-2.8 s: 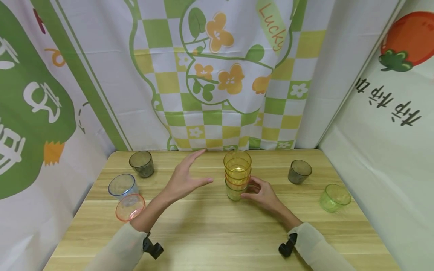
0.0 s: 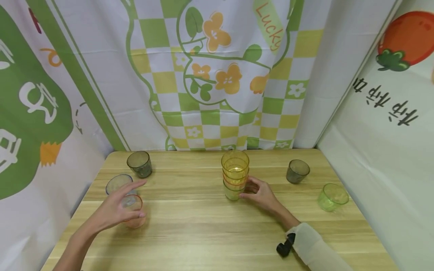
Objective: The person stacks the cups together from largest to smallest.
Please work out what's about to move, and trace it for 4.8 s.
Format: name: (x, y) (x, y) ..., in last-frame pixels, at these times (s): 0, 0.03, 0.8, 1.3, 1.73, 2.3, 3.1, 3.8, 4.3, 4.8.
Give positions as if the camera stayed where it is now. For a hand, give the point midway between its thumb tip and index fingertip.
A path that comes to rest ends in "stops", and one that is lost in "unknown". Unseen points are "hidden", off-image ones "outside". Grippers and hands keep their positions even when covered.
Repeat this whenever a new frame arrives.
clear pink cup: (130, 212) (130, 212) (130, 212) (130, 212) (130, 212) (131, 212) (145, 207) (154, 193) (163, 181) (172, 172)
left hand: (150, 196) (150, 197) (144, 203) (143, 205) (141, 207) (141, 207) (153, 201) (162, 189) (170, 177) (179, 168)

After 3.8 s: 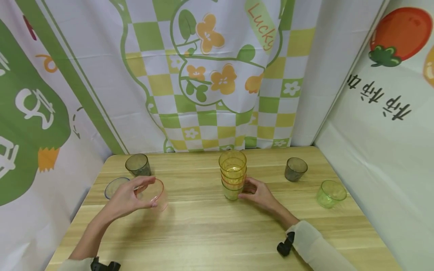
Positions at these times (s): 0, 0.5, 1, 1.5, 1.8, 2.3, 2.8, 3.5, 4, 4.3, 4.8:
clear pink cup: (153, 194) (160, 183) (169, 174) (177, 166) (182, 161) (190, 150) (203, 142) (223, 145) (228, 150) (229, 153) (232, 158)
left hand: (161, 190) (168, 178) (177, 169) (185, 162) (189, 157) (196, 145) (206, 138) (228, 140) (234, 146) (236, 150) (237, 153)

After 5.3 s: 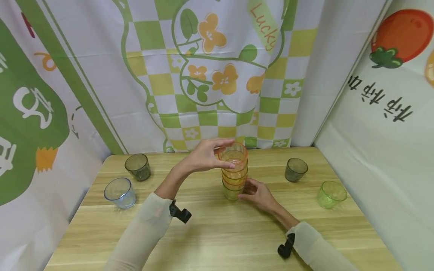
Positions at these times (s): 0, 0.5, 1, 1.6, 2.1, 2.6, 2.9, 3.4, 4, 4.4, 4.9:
left hand: (238, 153) (239, 154) (236, 154) (213, 154) (195, 158) (173, 164) (159, 165) (145, 169) (131, 176) (127, 179) (125, 184)

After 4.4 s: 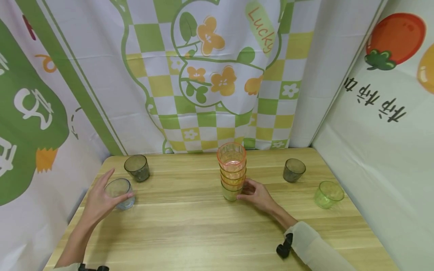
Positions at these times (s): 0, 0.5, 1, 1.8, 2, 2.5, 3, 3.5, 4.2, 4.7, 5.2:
clear blue cup: (120, 194) (120, 194) (120, 194) (121, 194) (121, 194) (124, 190) (132, 183) (141, 178) (151, 173) (162, 168) (169, 161)
left hand: (127, 180) (124, 184) (124, 187) (125, 187) (125, 186) (129, 184) (137, 178) (145, 173) (155, 168) (166, 163) (172, 155)

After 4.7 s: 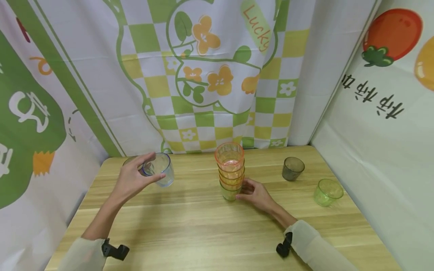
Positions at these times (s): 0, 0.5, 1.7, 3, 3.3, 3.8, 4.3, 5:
clear blue cup: (159, 169) (166, 162) (184, 144) (218, 139) (223, 140) (228, 145) (230, 151) (230, 151)
left hand: (164, 163) (169, 156) (186, 138) (220, 132) (226, 134) (233, 139) (235, 145) (234, 146)

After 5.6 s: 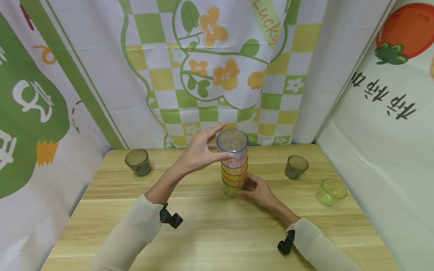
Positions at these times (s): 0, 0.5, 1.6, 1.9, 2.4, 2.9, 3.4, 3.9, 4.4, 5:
left hand: (232, 139) (211, 138) (171, 147) (164, 151) (152, 155) (144, 157) stops

